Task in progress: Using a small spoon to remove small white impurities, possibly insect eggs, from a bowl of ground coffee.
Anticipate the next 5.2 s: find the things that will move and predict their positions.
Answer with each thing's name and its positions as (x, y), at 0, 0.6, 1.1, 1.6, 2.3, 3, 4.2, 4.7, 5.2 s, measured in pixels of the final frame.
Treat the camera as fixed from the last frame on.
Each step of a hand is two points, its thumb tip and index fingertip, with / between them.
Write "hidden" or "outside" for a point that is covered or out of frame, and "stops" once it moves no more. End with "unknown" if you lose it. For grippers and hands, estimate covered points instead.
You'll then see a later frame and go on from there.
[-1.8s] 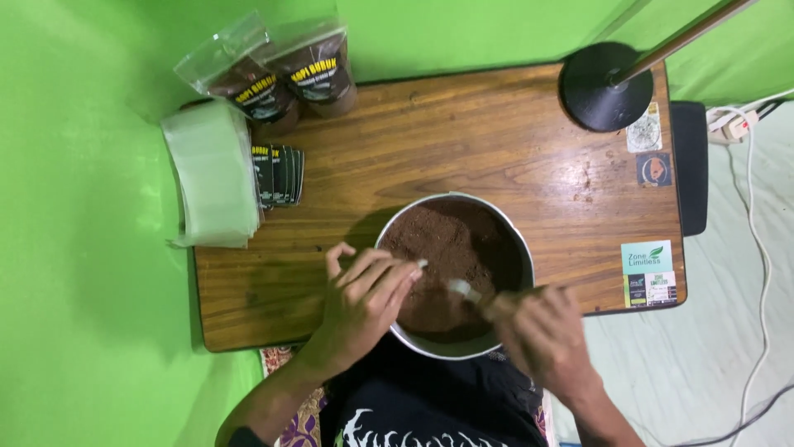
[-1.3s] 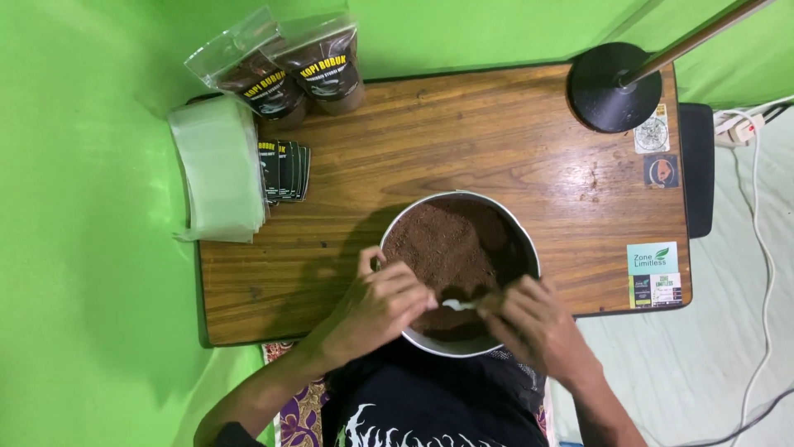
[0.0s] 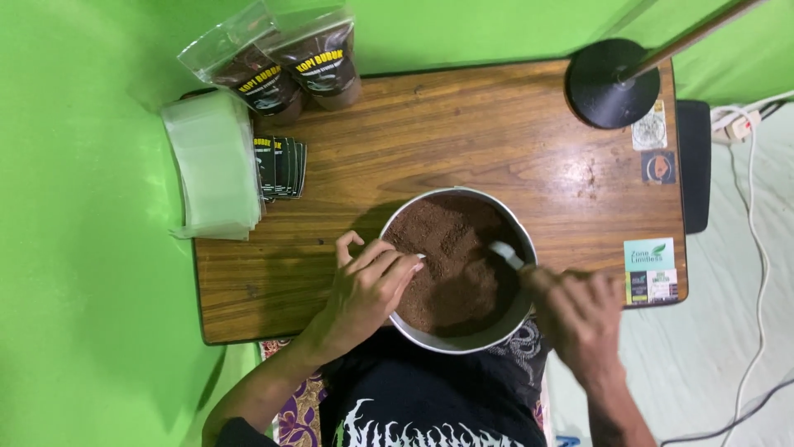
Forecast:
small white plastic spoon: (515, 262) (452, 292) (490, 293) (477, 304) (487, 271) (493, 269) (462, 268) (476, 258) (506, 254)
small white plastic spoon: (418, 257) (416, 242) (416, 309) (417, 293) (418, 284) (432, 302) (423, 261) (437, 269) (450, 275)
left hand: (417, 267)/(416, 260) (414, 253)/(415, 247) (414, 316)/(415, 308) (417, 295)/(414, 290) (418, 288)/(416, 287) (432, 305)/(433, 296) (414, 267)/(417, 264) (417, 271)/(419, 273) (445, 272)/(447, 271)
right hand: (530, 282)/(529, 274) (468, 318)/(464, 307) (511, 315)/(510, 303) (507, 313)/(505, 313) (508, 289)/(505, 288) (521, 277)/(516, 272) (482, 290)/(485, 293) (498, 267)/(487, 254) (525, 269)/(515, 259)

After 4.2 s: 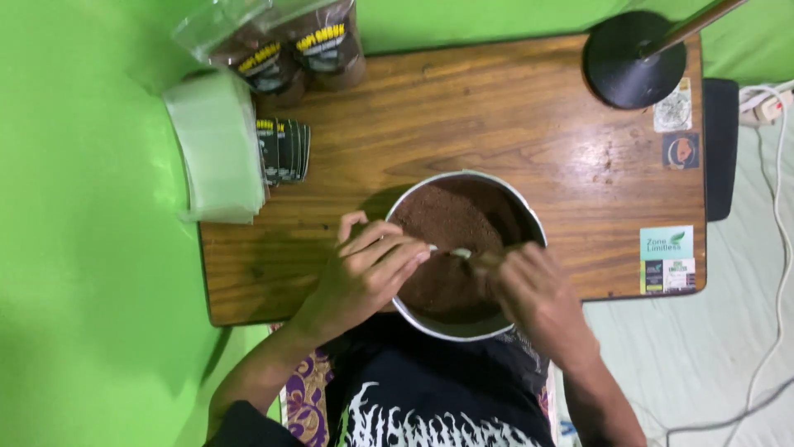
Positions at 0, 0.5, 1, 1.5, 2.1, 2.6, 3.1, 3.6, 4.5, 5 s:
small white plastic spoon: (469, 256) (484, 246) (515, 242) (492, 242) (485, 248) (497, 252) (503, 261) (484, 269) (499, 271) (506, 284)
small white plastic spoon: (429, 248) (444, 256) (457, 263) (453, 258) hidden hidden hidden hidden (474, 272) hidden
left hand: (419, 254)/(422, 251) (422, 258)/(425, 260) (452, 259)/(454, 258) (450, 258)/(465, 237) (442, 254)/(457, 253) (428, 253)/(451, 248) (422, 270)/(451, 256) (433, 264)/(453, 258) (469, 275)/(476, 275) (478, 278)/(485, 276)
right hand: (489, 278)/(493, 282) (507, 255)/(496, 242) (535, 258)/(525, 248) (502, 252)/(494, 238) (493, 263)/(487, 265) (503, 284)/(507, 270) (520, 284)/(518, 282) (500, 298)/(497, 294) (508, 303)/(506, 293) (520, 315)/(514, 307)

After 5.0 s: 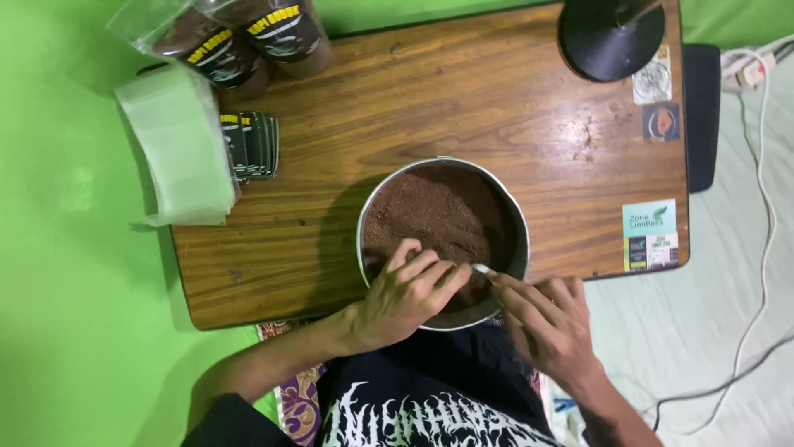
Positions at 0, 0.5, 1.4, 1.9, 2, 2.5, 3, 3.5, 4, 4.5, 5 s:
small white plastic spoon: (488, 272) (502, 247) (451, 217) (415, 221) (419, 232) (415, 251) (429, 267) (459, 266) (483, 251) (499, 229) (512, 252)
small white plastic spoon: hidden hidden hidden (400, 229) (404, 232) (392, 249) (408, 259) (424, 270) (448, 246) (473, 222) (477, 224)
left hand: (457, 268)/(464, 265) (445, 250)/(454, 244) (425, 213)/(431, 213) (399, 233)/(409, 234) (391, 234)/(399, 236) (387, 259)/(396, 250) (392, 271)/(401, 260) (431, 276)/(427, 274) (439, 256)/(457, 243) (475, 236)/(484, 233) (479, 235)/(483, 231)
right hand: (503, 302)/(496, 294) (515, 268)/(512, 256) (477, 240)/(469, 236) (434, 238)/(441, 250) (440, 256)/(452, 272) (433, 276)/(430, 276) (447, 290)/(443, 290) (475, 294)/(470, 291) (507, 274)/(495, 267) (519, 253)/(510, 241) (528, 276)/(527, 272)

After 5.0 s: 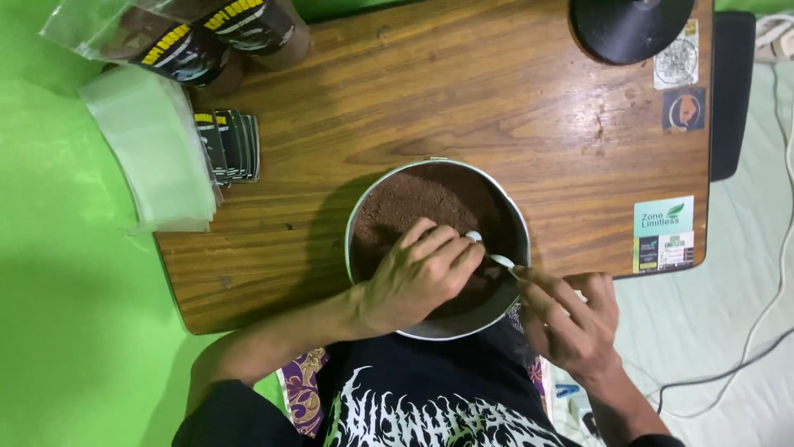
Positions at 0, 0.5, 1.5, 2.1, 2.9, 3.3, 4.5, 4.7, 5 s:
small white plastic spoon: (510, 266) (511, 253) (482, 227) (471, 222) (407, 211) (415, 202) (414, 268) (425, 276) (443, 279)
small white plastic spoon: (471, 237) (485, 259) (460, 250) (431, 220) (396, 215) (376, 213) (390, 271) (398, 272) (411, 285)
left hand: (474, 249)/(477, 245) (480, 268)/(483, 269) (454, 246)/(455, 241) (424, 240)/(436, 239) (372, 220)/(382, 216) (378, 229)/(384, 226) (397, 282)/(395, 278) (398, 288)/(401, 285) (413, 299)/(412, 296)
right hand: (526, 292)/(525, 289) (520, 276)/(513, 274) (502, 241)/(493, 234) (488, 243)/(479, 234) (435, 230)/(431, 233) (444, 227)/(428, 220) (432, 295)/(426, 283) (442, 299)/(437, 291) (465, 306)/(454, 294)

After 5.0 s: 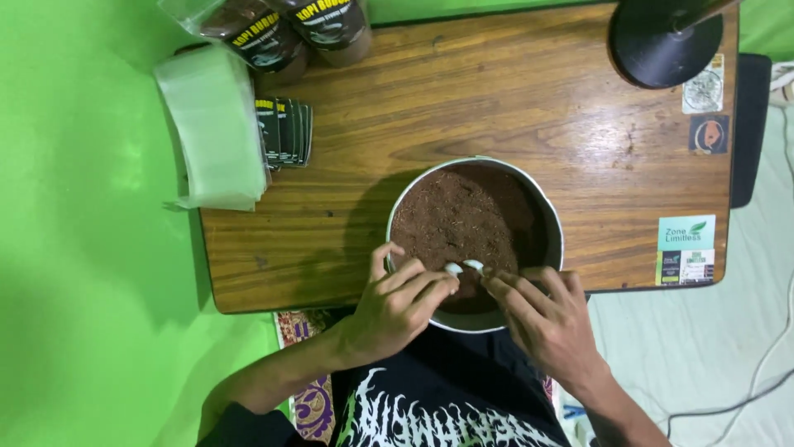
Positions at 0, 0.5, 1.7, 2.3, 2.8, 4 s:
small white plastic spoon: (480, 268) (502, 262) (509, 242) (482, 225) (457, 253) (447, 266)
small white plastic spoon: (452, 269) (462, 269) (467, 244) (447, 226) (440, 245) (428, 262)
left hand: (453, 284)/(452, 280) (461, 278)/(466, 276) (461, 257)/(470, 258) (438, 238)/(449, 234) (429, 258)/(437, 258) (419, 275)/(429, 277)
right hand: (500, 297)/(492, 282) (527, 287)/(519, 279) (532, 261)/(521, 251) (507, 252)/(499, 244) (474, 268)/(484, 277) (470, 286)/(462, 286)

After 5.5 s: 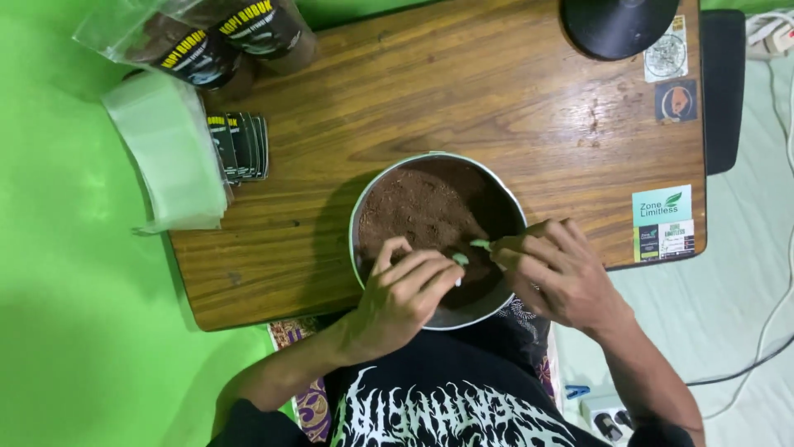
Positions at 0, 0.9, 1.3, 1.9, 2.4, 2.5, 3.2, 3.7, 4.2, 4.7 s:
small white plastic spoon: (486, 246) (443, 231) (426, 234) (451, 238) (466, 226) (468, 226) (475, 244) (490, 232) (475, 226) (454, 230)
small white plastic spoon: (458, 261) (416, 232) (411, 234) (415, 249) (434, 261) (433, 246) (430, 230) (436, 252) (428, 253) (419, 254)
left hand: (448, 274)/(459, 273) (400, 249)/(418, 240) (401, 250)/(408, 249) (413, 266)/(414, 266) (426, 257)/(433, 257) (426, 251)/(435, 248) (426, 241)/(433, 233) (424, 250)/(431, 246) (425, 254)/(437, 247) (419, 249)/(419, 243)
right hand: (516, 263)/(516, 272) (460, 242)/(470, 257) (445, 254)/(453, 261) (467, 264)/(468, 264) (479, 243)/(475, 238) (485, 247)/(482, 243) (502, 266)/(495, 259) (518, 258)/(511, 256) (489, 240)/(481, 234) (470, 246)/(467, 244)

